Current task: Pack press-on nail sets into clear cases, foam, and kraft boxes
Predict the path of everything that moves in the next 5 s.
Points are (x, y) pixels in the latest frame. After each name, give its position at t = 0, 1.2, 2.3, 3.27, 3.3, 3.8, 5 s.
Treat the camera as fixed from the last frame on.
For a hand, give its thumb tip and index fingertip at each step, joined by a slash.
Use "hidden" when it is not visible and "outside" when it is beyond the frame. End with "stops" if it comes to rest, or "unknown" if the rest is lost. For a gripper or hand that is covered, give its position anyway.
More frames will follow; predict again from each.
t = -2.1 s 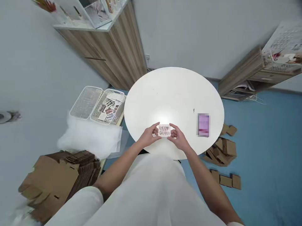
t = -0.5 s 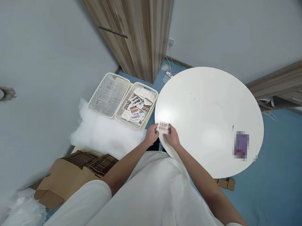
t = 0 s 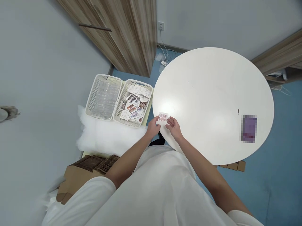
left hand: (158, 125)/(158, 116) (156, 121)/(158, 112) (163, 140)/(161, 132) (130, 168)/(128, 160) (129, 168)/(128, 160) (110, 148)/(109, 141) (94, 115)/(95, 109)
right hand: (166, 125)/(170, 117) (164, 124)/(167, 114) (175, 142)/(174, 131) (147, 161)/(142, 154) (145, 160)/(141, 154) (122, 136)/(118, 131) (100, 119)/(99, 109)

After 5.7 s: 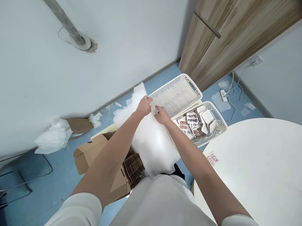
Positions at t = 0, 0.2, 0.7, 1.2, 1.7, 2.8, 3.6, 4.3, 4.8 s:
clear hinged plastic case: (154, 108) (154, 108) (157, 110) (159, 160) (175, 225) outside outside outside outside
left hand: (149, 106)/(153, 101) (150, 106)/(153, 101) (155, 110)/(155, 105) (151, 158)/(153, 153) (171, 220)/(177, 198) outside outside outside outside
right hand: (156, 116)/(155, 106) (154, 116)/(154, 106) (162, 115)/(165, 106) (176, 169)/(172, 156) outside outside outside outside outside

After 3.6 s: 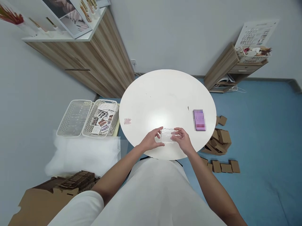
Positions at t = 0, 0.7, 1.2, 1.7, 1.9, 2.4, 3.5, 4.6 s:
clear hinged plastic case: (168, 135) (165, 139) (173, 139) (175, 135) (173, 136) (169, 131) (169, 130) (169, 127)
left hand: (164, 146)/(164, 127) (162, 149)/(163, 134) (171, 150)/(169, 132) (170, 143)/(168, 132) (168, 144)/(166, 135) (165, 143)/(163, 136) (166, 143)/(164, 136) (158, 142)/(158, 137)
right hand: (173, 136)/(175, 130) (170, 151)/(170, 136) (179, 148)/(178, 137) (181, 143)/(180, 133) (181, 133)/(178, 129) (177, 131)/(175, 127) (174, 140)/(175, 133) (171, 141)/(176, 132)

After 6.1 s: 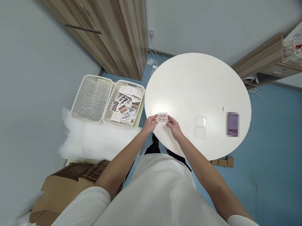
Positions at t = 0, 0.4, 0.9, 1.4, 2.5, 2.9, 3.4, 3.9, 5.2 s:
pink press-on nail card: (162, 117) (185, 130) (206, 137) (204, 133) (204, 134) (209, 139) (214, 153) (213, 159) (226, 148)
clear hinged plastic case: (200, 127) (200, 127) (200, 127) (201, 127) (201, 129) (206, 132) (213, 145) (211, 154) (223, 146)
left hand: (157, 123)/(157, 115) (179, 135)/(180, 125) (201, 143)/(203, 135) (200, 139)/(199, 132) (196, 136)/(196, 130) (201, 137)/(197, 132) (206, 150)/(201, 141) (202, 153)/(201, 148) (217, 150)/(213, 148)
right hand: (167, 124)/(168, 116) (189, 136)/(189, 127) (208, 142)/(205, 134) (205, 139)/(203, 131) (207, 138)/(204, 128) (213, 141)/(211, 132) (222, 142)/(215, 136) (220, 153)/(217, 146) (225, 149)/(222, 139)

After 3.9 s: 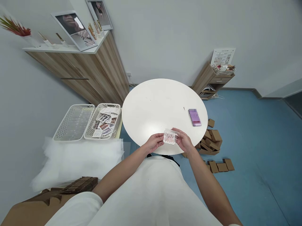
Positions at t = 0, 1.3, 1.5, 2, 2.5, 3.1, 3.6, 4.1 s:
pink press-on nail card: (170, 137) (180, 130) (178, 132) (163, 128) (134, 125) (131, 121) stops
clear hinged plastic case: (170, 136) (180, 130) (178, 131) (163, 128) (134, 124) (131, 121) stops
left hand: (164, 138)/(165, 135) (178, 134)/(178, 135) (177, 135)/(175, 135) (162, 134)/(159, 128) (133, 129)/(130, 124) (131, 126)/(127, 121) (131, 129)/(126, 123) (128, 158)/(126, 154)
right hand: (177, 134)/(174, 130) (184, 132)/(183, 127) (182, 133)/(182, 127) (167, 129)/(168, 126) (136, 127)/(139, 121) (130, 124)/(132, 120) (132, 125)/(138, 119) (128, 144)/(127, 141)

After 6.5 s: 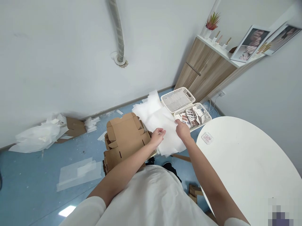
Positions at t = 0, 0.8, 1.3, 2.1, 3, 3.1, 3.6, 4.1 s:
white foam sheet: (165, 127) (180, 115) (213, 143) (239, 175) (236, 174) (236, 174) (235, 177) (235, 177)
left hand: (165, 130)/(164, 130) (160, 122)/(159, 120) (198, 126)/(188, 113) (247, 191)/(228, 170) (224, 180)/(230, 170) (221, 186)/(228, 177) (217, 190)/(225, 181) (214, 182)/(221, 170)
right hand: (179, 126)/(175, 122) (213, 110)/(222, 97) (255, 170)/(254, 162) (256, 216)/(254, 216) (222, 199)/(229, 191) (222, 200)/(229, 193) (229, 205)/(233, 199) (234, 198)/(234, 197)

